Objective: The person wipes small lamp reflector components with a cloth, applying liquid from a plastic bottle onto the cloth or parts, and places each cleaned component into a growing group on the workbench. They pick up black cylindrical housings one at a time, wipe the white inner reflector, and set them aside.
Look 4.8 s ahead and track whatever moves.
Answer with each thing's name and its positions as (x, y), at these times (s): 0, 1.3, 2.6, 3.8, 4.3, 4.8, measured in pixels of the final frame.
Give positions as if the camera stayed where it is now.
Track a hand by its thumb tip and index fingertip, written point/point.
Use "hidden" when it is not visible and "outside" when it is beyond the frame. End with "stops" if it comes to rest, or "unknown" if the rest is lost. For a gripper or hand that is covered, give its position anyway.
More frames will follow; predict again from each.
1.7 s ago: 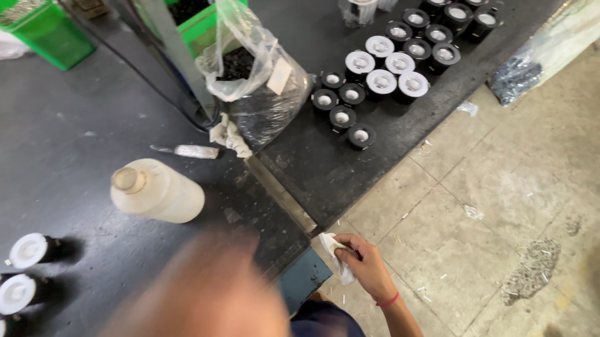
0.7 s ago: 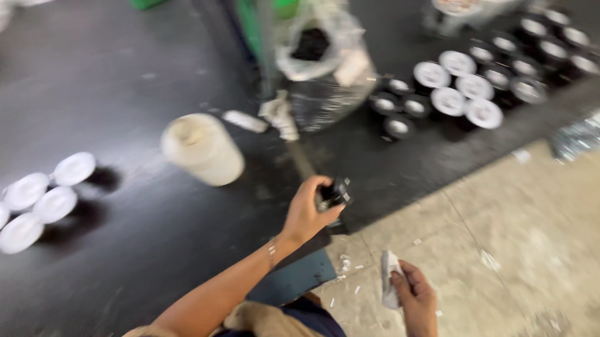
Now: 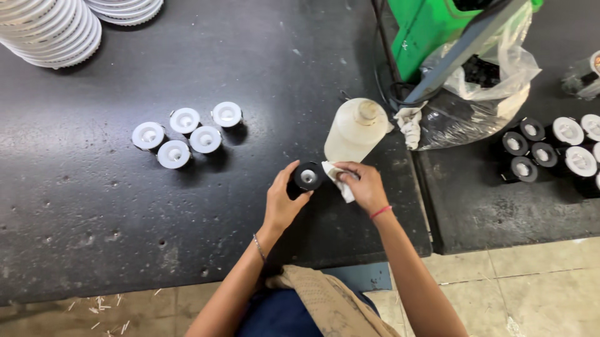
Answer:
white wiping cloth: (338, 180) (300, 177) (301, 168) (336, 169) (310, 179) (311, 162)
left hand: (309, 192)/(296, 162) (311, 190)/(305, 166) (314, 190)/(304, 167) (315, 191)/(307, 168) (314, 192)/(306, 165) (316, 194)/(308, 170)
right hand: (341, 176)/(338, 165) (311, 190)/(301, 179) (314, 178)/(306, 167) (352, 181)/(332, 169) (321, 193)/(309, 182) (323, 172)/(313, 159)

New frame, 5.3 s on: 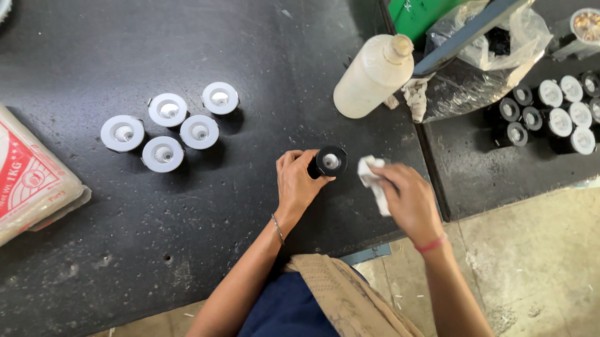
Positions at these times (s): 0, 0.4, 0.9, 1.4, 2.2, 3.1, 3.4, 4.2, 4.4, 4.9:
white wiping cloth: (373, 180) (329, 167) (350, 199) (375, 238) (382, 213) (385, 213) (379, 215) (409, 271) (418, 283) (432, 281)
black lamp housing: (330, 162) (328, 163) (329, 160) (297, 89) stops
black lamp housing: (515, 135) (515, 135) (515, 135) (515, 135) (515, 135) (515, 135) (515, 135) (515, 135) (515, 135) (500, 134)
black lamp housing: (506, 110) (506, 110) (506, 110) (506, 110) (506, 110) (506, 110) (506, 110) (506, 110) (506, 110) (494, 108)
white-rimmed lamp housing: (220, 98) (220, 98) (220, 98) (220, 98) (225, 97) (178, 96) (170, 100) stops
white-rimmed lamp housing: (199, 132) (199, 132) (199, 132) (199, 132) (199, 132) (181, 133) stops
white-rimmed lamp housing: (168, 110) (168, 110) (168, 110) (168, 110) (168, 110) (144, 105) (129, 106) stops
white-rimmed lamp housing: (162, 154) (162, 154) (162, 154) (162, 154) (162, 154) (157, 157) (146, 163) stops
white-rimmed lamp housing: (123, 133) (123, 133) (123, 133) (123, 133) (123, 133) (117, 134) (103, 137) stops
left hand: (330, 179)/(321, 155) (329, 177)/(320, 154) (326, 173)/(316, 152) (306, 133)/(281, 105) (255, 119)/(255, 91) (200, 102)/(195, 87) (275, 131)/(272, 107) (472, 181)/(488, 144) (502, 164)/(515, 116) (496, 145)/(512, 101)
right hand: (380, 182)/(371, 171) (346, 170)/(329, 163) (358, 200)/(350, 188) (381, 236)/(377, 224) (386, 210)/(382, 197) (389, 211)/(387, 198) (384, 212)/(383, 199) (413, 272)/(412, 259) (423, 283)/(422, 271) (436, 281)/(434, 270)

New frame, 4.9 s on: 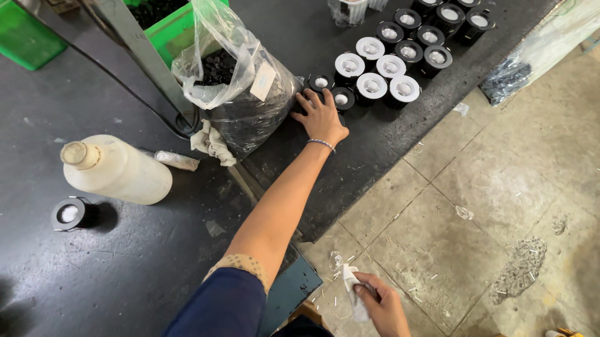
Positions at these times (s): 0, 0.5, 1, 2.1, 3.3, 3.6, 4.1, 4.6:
white wiping cloth: (354, 291) (351, 294) (344, 295) (121, 163) (255, 152) (110, 137) (98, 207) (117, 295)
white plastic bottle: (116, 169) (116, 169) (116, 169) (116, 169) (211, 163) (118, 178) (112, 172) (112, 172)
black lamp housing: (335, 120) (323, 154) (316, 160) (140, 284) stops
black lamp housing: (313, 103) (307, 134) (303, 140) (124, 251) stops
left hand: (340, 131)/(323, 89) (328, 172)/(327, 140) (324, 180)/(325, 153) (131, 322)/(126, 277) outside/(26, 320) (132, 316)/(83, 285) (159, 295)/(126, 273) (154, 292)/(133, 278)
right hand: (357, 290)/(354, 277) (354, 292)/(349, 280) (346, 293)/(344, 279) (133, 162)/(115, 150) (248, 153)/(260, 141) (123, 150)/(117, 128) (105, 205)/(92, 199) (119, 295)/(115, 283)

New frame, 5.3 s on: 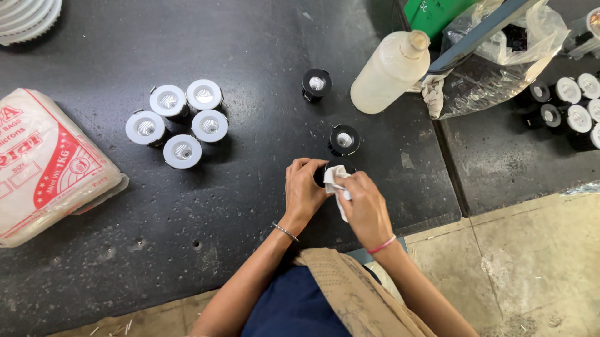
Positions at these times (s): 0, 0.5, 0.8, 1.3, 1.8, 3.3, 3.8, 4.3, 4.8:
white wiping cloth: (337, 185) (336, 160) (331, 164) (334, 161) (344, 182) (379, 214) (389, 189) (394, 190) (395, 189)
white plastic bottle: (390, 72) (390, 72) (390, 72) (390, 72) (390, 72) (390, 72) (398, 67) outside outside
black lamp housing: (332, 175) (328, 174) (326, 176) (327, 176) (331, 176) (308, 163) stops
left hand: (333, 187)/(326, 164) (333, 188)/(325, 168) (333, 187)/(324, 169) (335, 189)/(325, 170) (334, 190)/(325, 169) (308, 189)/(285, 142) (409, 101)/(373, 43) outside outside
right hand: (340, 190)/(338, 179) (343, 168)/(338, 159) (337, 170)/(335, 161) (342, 174)/(337, 163) (347, 181)/(346, 171) (377, 205)/(371, 198) (394, 188)/(396, 177) (398, 183)/(398, 171) (397, 179)/(400, 165)

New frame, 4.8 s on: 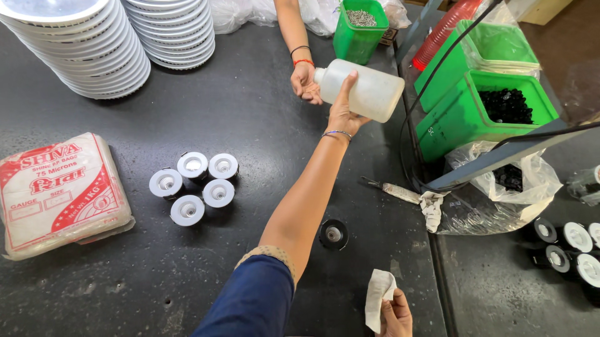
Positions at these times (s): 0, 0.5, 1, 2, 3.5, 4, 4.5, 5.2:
white wiping cloth: (379, 298) (379, 297) (371, 298) (377, 290) (354, 292) (352, 287) (302, 234) (301, 252)
white plastic bottle: (362, 91) (367, 87) (385, 119) (393, 210) stops
black lamp housing: (333, 234) (333, 234) (333, 234) (333, 234) (331, 234) (309, 253) stops
left hand: (354, 67)/(359, 75) (363, 65)/(363, 73) (401, 140)/(369, 98) (255, 123)/(279, 134) (338, 252)/(322, 216) (294, 268)/(303, 221) (308, 266)/(302, 230) (307, 262)/(300, 226)
right hand: (382, 286)/(388, 272) (382, 288)/(387, 276) (378, 298)/(378, 285) (383, 289)/(384, 280) (361, 295)/(361, 282) (359, 287)/(358, 276) (314, 247)/(307, 233) (309, 270)/(301, 256)

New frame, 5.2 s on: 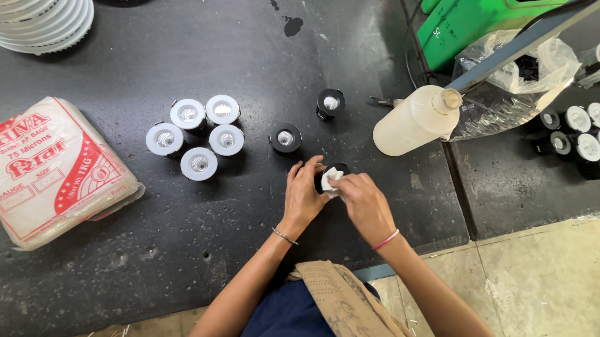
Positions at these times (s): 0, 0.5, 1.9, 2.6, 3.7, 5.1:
white wiping cloth: (331, 181) (341, 171) (327, 172) (324, 163) (327, 182) (387, 226)
black lamp housing: (330, 103) (330, 103) (330, 103) (330, 103) (330, 103) (348, 150)
black lamp housing: (334, 177) (334, 177) (327, 178) (326, 178) (331, 173) (275, 175)
left hand: (334, 191)/(322, 156) (333, 194)/(327, 166) (332, 191)/(326, 164) (332, 191)/(325, 167) (331, 191)/(321, 159) (354, 163)/(331, 124)
right hand: (342, 195)/(332, 184) (356, 179)/(342, 170) (343, 179)/(334, 172) (344, 178)/(330, 165) (341, 189)/(332, 179) (391, 222)/(389, 211)

